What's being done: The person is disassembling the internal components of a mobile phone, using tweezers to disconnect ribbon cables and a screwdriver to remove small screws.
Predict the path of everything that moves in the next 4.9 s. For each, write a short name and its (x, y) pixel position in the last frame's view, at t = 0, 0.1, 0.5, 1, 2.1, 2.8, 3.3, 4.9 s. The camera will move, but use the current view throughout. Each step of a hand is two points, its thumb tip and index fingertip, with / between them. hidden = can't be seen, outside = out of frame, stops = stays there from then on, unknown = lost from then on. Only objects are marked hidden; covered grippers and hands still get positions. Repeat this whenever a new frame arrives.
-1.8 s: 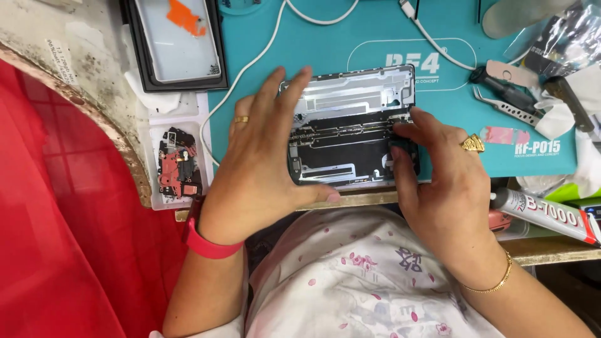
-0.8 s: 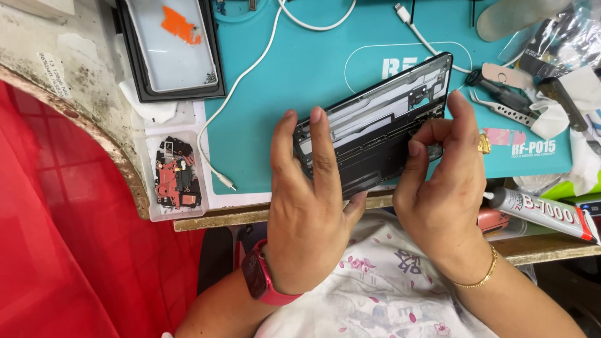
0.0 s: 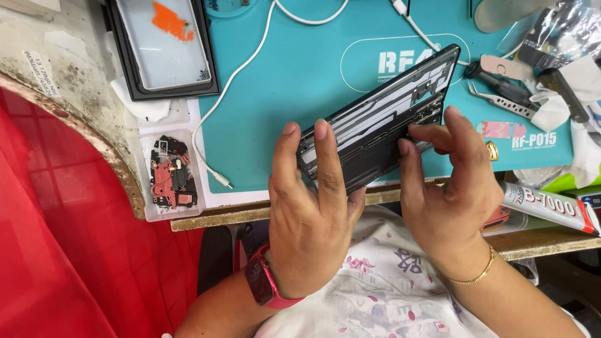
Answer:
foldable phone chassis: (377, 124) (377, 126) (373, 126) (369, 126) (362, 121) (348, 129) stops
thin black hinge strip: (379, 143) (378, 145) (373, 145) (378, 147) (335, 183) (392, 168) (365, 154) (346, 172)
left hand: (356, 179)/(324, 131) (357, 180)/(324, 133) (361, 182)/(316, 120) (363, 187)/(310, 108) (360, 183)/(303, 93) (349, 253)/(298, 127) (335, 175)/(338, 145) (273, 170)/(252, 142)
right hand: (413, 140)/(453, 115) (418, 133)/(461, 103) (417, 144)/(459, 103) (407, 167)/(439, 128) (368, 218)/(382, 180) (441, 177)/(468, 126) (409, 148)/(413, 120) (582, 130)/(582, 117)

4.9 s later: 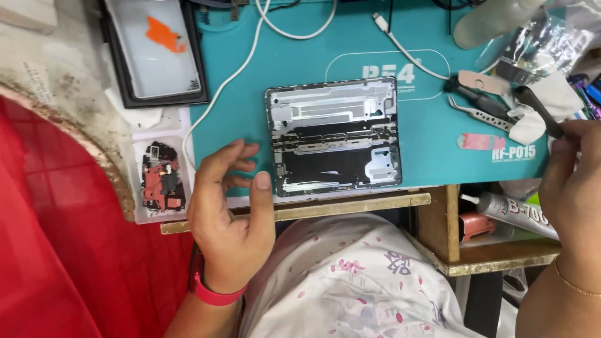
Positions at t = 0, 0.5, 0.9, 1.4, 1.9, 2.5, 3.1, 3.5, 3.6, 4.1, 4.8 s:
wooden-handled blade tool: (545, 115) (534, 108) (523, 101) (504, 90) (497, 94) (491, 95) (488, 97) (518, 100) (536, 98) (541, 93) (529, 94)
left hand: (258, 174)/(239, 147) (232, 173)/(224, 156) (324, 195)/(309, 160) (366, 189)/(368, 138) (365, 189)/(369, 138) (366, 187)/(368, 138) (368, 193)/(369, 138) (355, 118)/(383, 109) (363, 103)/(392, 107) (389, 94)/(394, 114) (381, 96)/(394, 110)

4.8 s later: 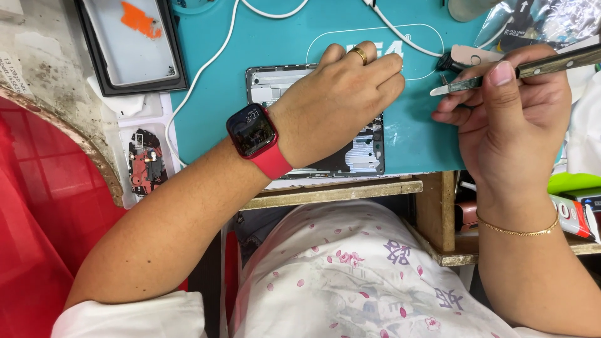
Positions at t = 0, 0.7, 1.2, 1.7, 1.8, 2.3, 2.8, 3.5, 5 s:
foldable phone chassis: (317, 123) (316, 121) (313, 123) (306, 124) stops
thin black hinge strip: (322, 111) (322, 111) (322, 111) (318, 115) (317, 115) (319, 116) (318, 116) (313, 115) (304, 120)
wooden-handled blade tool: (521, 72) (512, 123) (459, 132) (442, 136) stops
left hand: (363, 78)/(377, 93) (298, 88)/(297, 47) (290, 98)/(282, 75) (287, 97)/(280, 78) (286, 98)/(280, 79) (287, 97)/(279, 79) (297, 95)/(280, 78) (298, 97)/(276, 81) (298, 96)/(271, 86)
right hand: (497, 67)/(504, 72) (522, 143)/(519, 122) (446, 128)/(438, 108) (373, 109)/(371, 71) (369, 105)/(370, 65) (363, 110)/(372, 55) (368, 108)/(378, 53) (358, 107)/(348, 66) (336, 112)/(348, 92)

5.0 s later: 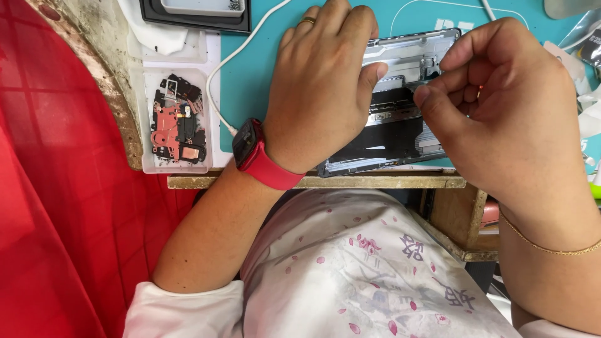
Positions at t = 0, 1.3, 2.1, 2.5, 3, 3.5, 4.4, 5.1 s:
foldable phone chassis: (387, 105) (387, 106) (385, 110) (385, 110) (388, 106) (399, 101) (419, 100) (403, 104)
thin black hinge strip: (393, 95) (379, 132) (422, 104) (384, 66) (411, 62) stops
black precision screwdriver: (556, 79) (556, 79) (556, 79) (556, 79) (556, 79) (551, 83) outside (537, 108)
left hand: (379, 67)/(362, 49) (382, 72)/(363, 49) (343, 3)/outside (340, 59)/(347, 43) (333, 65)/(330, 50) (324, 95)/(310, 42) (351, 97)/(336, 51) (381, 166)/(372, 135)
right hand: (424, 92)/(450, 70) (408, 152)/(450, 139) (511, 75)/(544, 79) (429, 51)/(472, 38) (440, 54)/(491, 39) (568, 117)/(574, 89) outside (502, 120)/(600, 95)

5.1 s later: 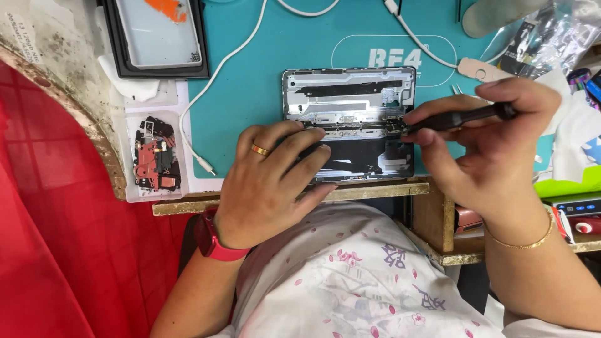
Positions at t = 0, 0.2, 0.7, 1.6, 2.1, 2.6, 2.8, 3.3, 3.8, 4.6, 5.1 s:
black precision screwdriver: (455, 119) (445, 121) (402, 145) (433, 128) (432, 129) (409, 130) (389, 137) (392, 126) (398, 124) (388, 128) (385, 130)
left hand: (339, 181)/(324, 154) (335, 180)/(321, 158) (336, 178)/(321, 158) (328, 154)/(325, 154) (340, 145)/(342, 147) (320, 154)/(312, 157) (319, 154)/(310, 158) (281, 156)/(287, 155) (331, 148)/(329, 146) (211, 139)/(232, 117) (290, 170)/(269, 140)
right hand: (430, 131)/(488, 106) (419, 131)/(469, 109) (394, 154)/(407, 161) (416, 139)/(455, 125) (405, 138)/(456, 118) (384, 137)/(425, 122) (374, 144)/(404, 154) (388, 138)/(408, 120) (387, 135)/(422, 121) (374, 138)/(406, 128) (373, 139)/(403, 131)

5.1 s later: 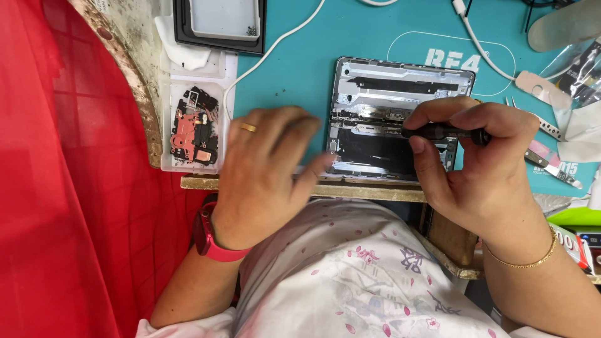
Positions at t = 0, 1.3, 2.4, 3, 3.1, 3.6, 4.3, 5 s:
black precision screwdriver: (439, 131) (444, 132) (409, 132) (411, 129) (402, 136) (407, 135) (509, 114) (446, 134)
left hand: (333, 159)/(315, 126) (381, 141)/(379, 135) (245, 125)/(267, 91) (374, 188)/(348, 135) (365, 174)/(346, 134) (354, 138)/(363, 128) (246, 105)/(273, 82) (360, 137)/(374, 133)
right hand: (426, 139)/(468, 134) (439, 144)/(477, 128) (393, 142)/(438, 122) (391, 148)/(430, 130) (397, 146)/(430, 130) (405, 148)/(439, 133) (488, 114)/(486, 105) (443, 139)/(440, 123)

